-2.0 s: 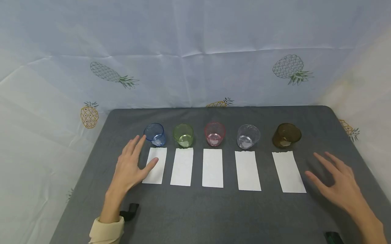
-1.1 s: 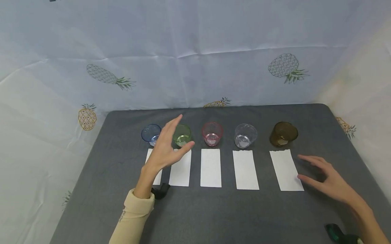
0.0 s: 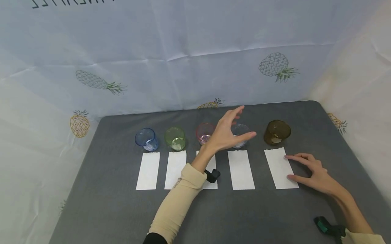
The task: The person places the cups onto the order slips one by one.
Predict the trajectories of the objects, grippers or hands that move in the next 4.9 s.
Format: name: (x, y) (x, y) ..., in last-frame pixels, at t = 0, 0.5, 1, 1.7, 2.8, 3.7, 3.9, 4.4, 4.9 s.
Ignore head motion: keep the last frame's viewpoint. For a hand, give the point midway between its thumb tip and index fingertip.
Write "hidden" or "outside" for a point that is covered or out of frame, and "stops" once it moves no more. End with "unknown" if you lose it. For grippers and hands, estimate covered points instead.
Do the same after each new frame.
brown glass cup: (277, 133) (277, 133) (277, 133) (278, 131) (282, 134) (285, 145) (285, 148) (285, 156) (287, 159)
left hand: (251, 120) (272, 123) (284, 126) (282, 130) (287, 132) (290, 144) (291, 149) (292, 157) (293, 161)

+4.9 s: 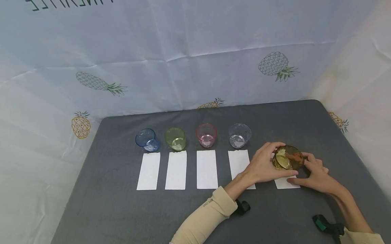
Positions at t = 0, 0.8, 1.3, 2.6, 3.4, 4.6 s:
left hand: (294, 161) (293, 162) (294, 161) (291, 160) (276, 151) (243, 133)
right hand: (294, 173) (294, 173) (294, 173) (298, 172) (313, 164) (266, 165)

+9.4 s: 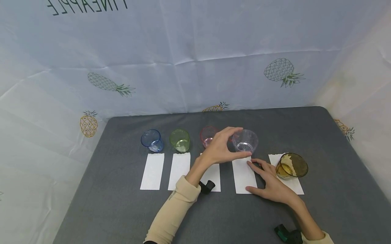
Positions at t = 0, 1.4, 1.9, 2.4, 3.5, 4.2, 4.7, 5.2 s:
clear glass cup: (245, 142) (248, 164) (247, 166) stops
left hand: (248, 143) (251, 165) (250, 168) stops

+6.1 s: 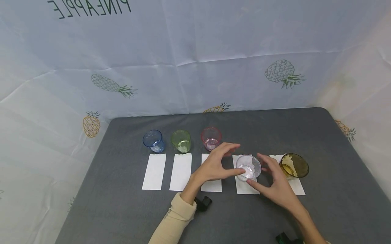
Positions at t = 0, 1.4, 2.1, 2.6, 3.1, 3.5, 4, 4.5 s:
left hand: (243, 160) (212, 137) stops
right hand: (255, 171) (228, 169) (211, 178) (209, 178) (211, 178) stops

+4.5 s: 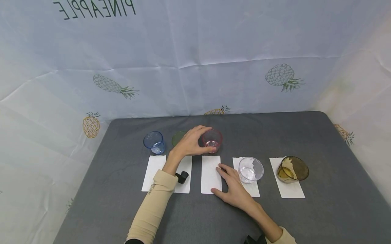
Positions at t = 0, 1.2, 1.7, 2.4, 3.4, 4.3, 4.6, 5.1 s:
pink glass cup: (212, 141) (212, 139) (212, 143) (210, 149) (209, 155) (210, 163) stops
left hand: (213, 140) (214, 138) (213, 143) (211, 150) (210, 157) (212, 166) stops

